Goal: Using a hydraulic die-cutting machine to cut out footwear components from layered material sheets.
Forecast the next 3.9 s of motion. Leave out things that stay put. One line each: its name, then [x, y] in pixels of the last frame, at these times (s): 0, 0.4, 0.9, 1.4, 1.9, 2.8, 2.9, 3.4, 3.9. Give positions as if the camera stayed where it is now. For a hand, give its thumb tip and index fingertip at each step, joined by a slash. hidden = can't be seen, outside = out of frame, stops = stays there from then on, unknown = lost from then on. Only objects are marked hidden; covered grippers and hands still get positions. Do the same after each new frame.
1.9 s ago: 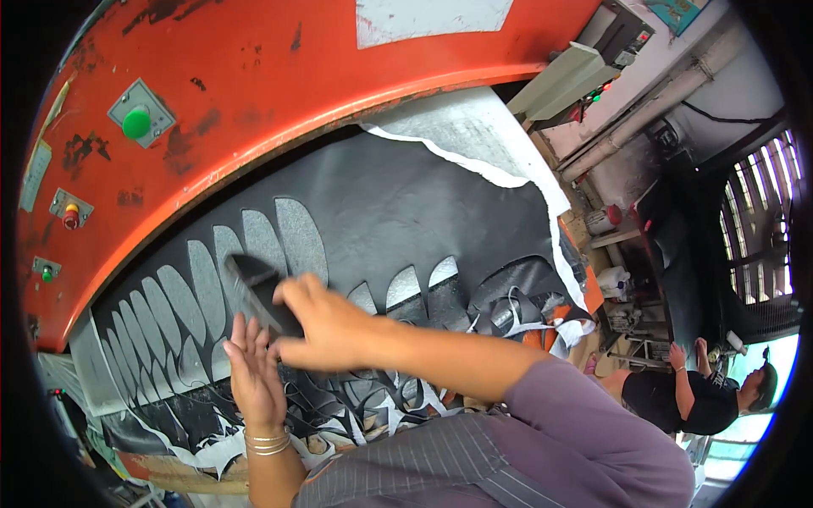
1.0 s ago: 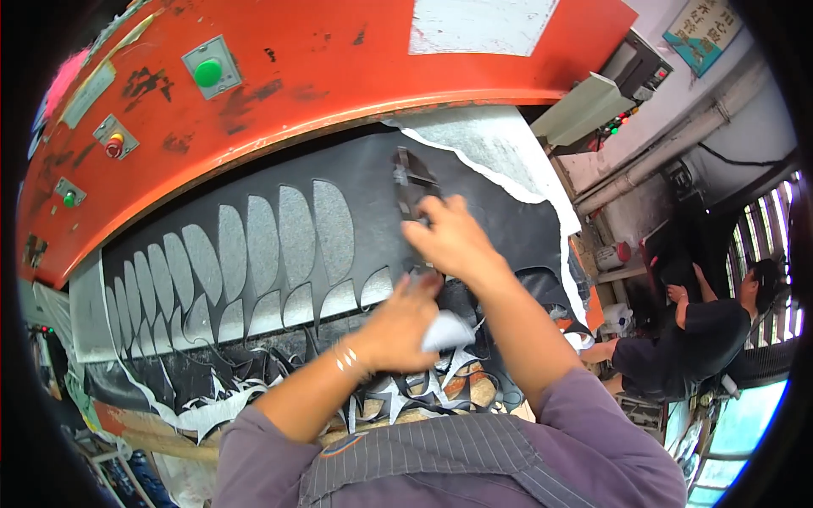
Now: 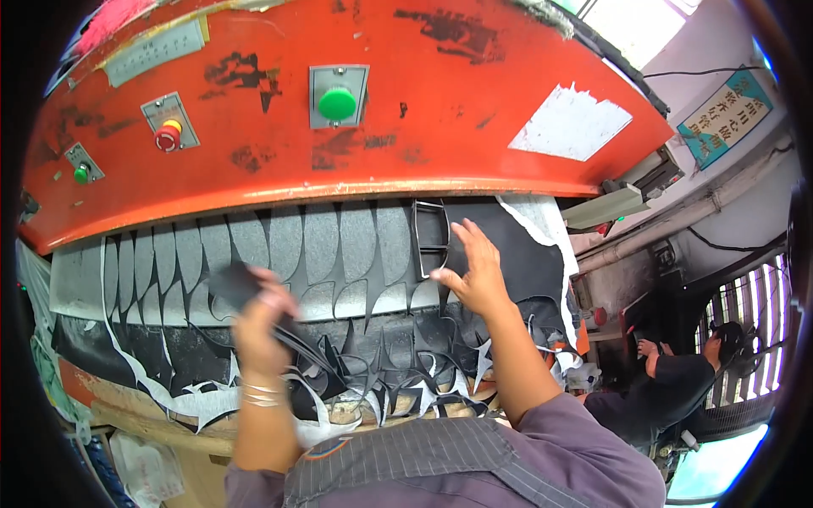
curved steel cutting die: [431, 232] [431, 232] [431, 232] [431, 232] [444, 220] [450, 229] stops
stack of black cut pieces: [269, 317] [47, 236] [331, 417] [283, 399] [400, 273] [104, 255] [66, 262] [293, 395] [305, 398]
sliding press table with wooden edge: [349, 429] [349, 429] [355, 417] [359, 423] [346, 425] [346, 425] [346, 425] [351, 403] [363, 410]
left hand: [277, 293]/[274, 274] [55, 226]/[53, 228] [331, 428]/[316, 411] [306, 412]/[307, 405] [423, 266]/[416, 247] [82, 227]/[91, 229] [62, 224]/[70, 229] [297, 402]/[298, 387] [320, 403]/[314, 400]
right hand: [432, 274]/[455, 232] [285, 188]/[323, 164] [380, 406]/[379, 392] [385, 293]/[410, 267] [432, 252]/[449, 226] [304, 224]/[337, 178] [270, 174]/[311, 145] [366, 402]/[365, 381] [385, 339]/[399, 315]

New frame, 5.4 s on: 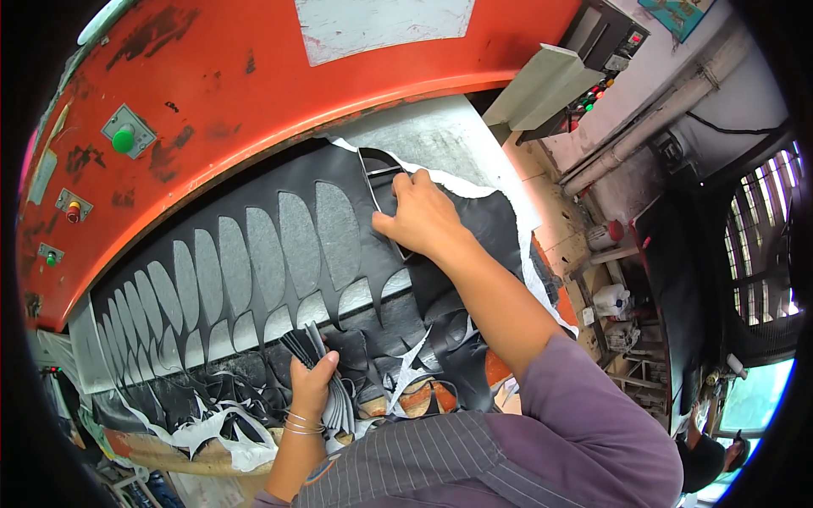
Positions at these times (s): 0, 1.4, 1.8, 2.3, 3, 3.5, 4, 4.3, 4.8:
curved steel cutting die: [387, 197] hidden hidden [382, 192] [458, 207] [443, 208] [443, 208] [445, 193] [432, 192]
stack of black cut pieces: [320, 375] [69, 375] [277, 438] [275, 414] [366, 278] [377, 247] [373, 214] [395, 260] [381, 247]
black layered material sheet: [299, 273] [299, 273] [299, 273] [299, 273] [299, 273] [294, 251] [296, 240] [271, 272] [271, 272]
sliding press table with wooden edge: [343, 438] [343, 438] [310, 422] [325, 419] [354, 401] stops
left hand: [331, 355]/[322, 341] [54, 360]/[52, 358] [283, 442]/[267, 422] [285, 423]/[269, 401] [383, 264]/[384, 235] [390, 218]/[385, 208] [380, 193]/[380, 191] [407, 243]/[388, 206] [395, 231]/[379, 193]
right hand: [380, 221]/[403, 190] [115, 318]/[121, 291] [339, 427]/[332, 406] [351, 375]/[349, 360] [443, 180]/[440, 180] [479, 184]/[487, 183] [457, 152]/[464, 155] [484, 219]/[490, 175] [478, 220]/[479, 181]

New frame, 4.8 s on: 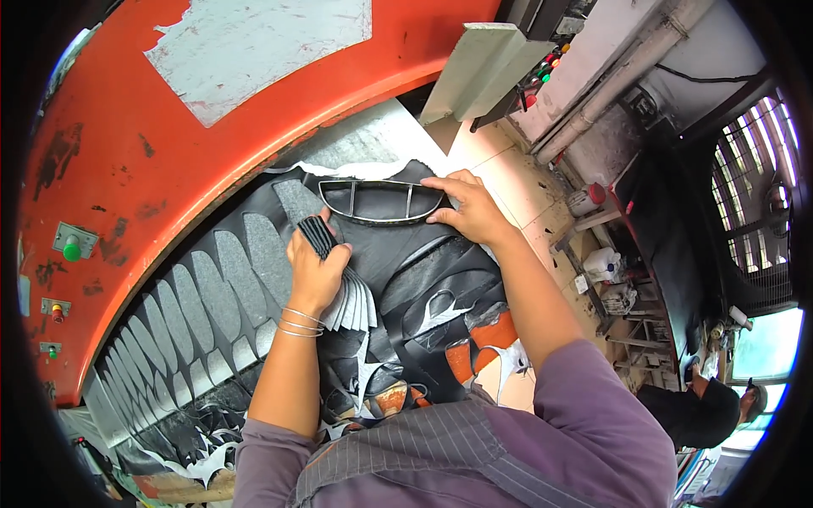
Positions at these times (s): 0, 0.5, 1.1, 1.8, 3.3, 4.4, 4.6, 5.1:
curved steel cutting die: [382, 202] [391, 187] hidden hidden [369, 184] [313, 398] [315, 405] [319, 421]
stack of black cut pieces: [337, 271] [334, 266] [95, 443] [100, 457] [268, 435] outside outside outside
left hand: [346, 252]/[326, 216] [325, 244]/[313, 220] unknown
right hand: [433, 222]/[426, 183] [432, 214]/[430, 172] [116, 430]/[107, 410] [122, 459]/[114, 443] [361, 230]/[357, 185] [326, 497]/[325, 476] outside outside

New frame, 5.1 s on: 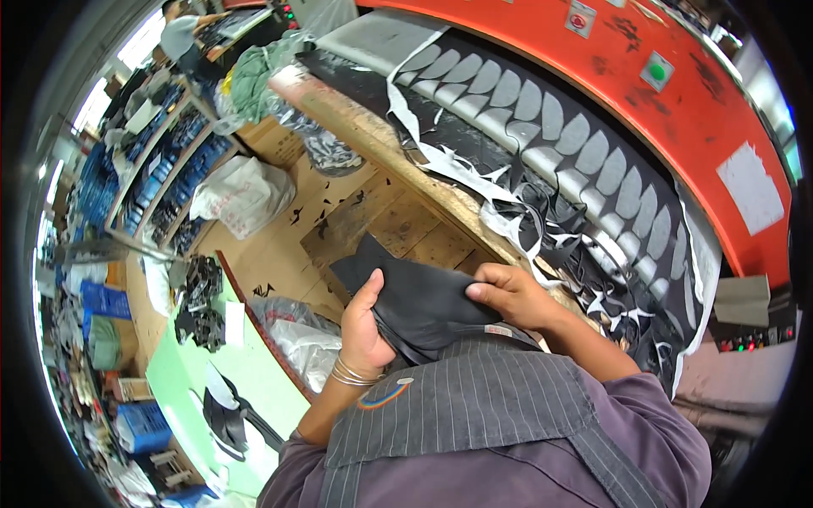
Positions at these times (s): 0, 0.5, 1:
stack of black cut pieces: [413, 298] [452, 280] [489, 277]
black curved cut piece: hidden [495, 233] [538, 224]
left hand: [372, 273]/[397, 258] [443, 259]/[442, 226] [501, 272]/[503, 246]
right hand: [470, 287]/[482, 298] [505, 297]/[500, 279] [553, 231]/[545, 219]

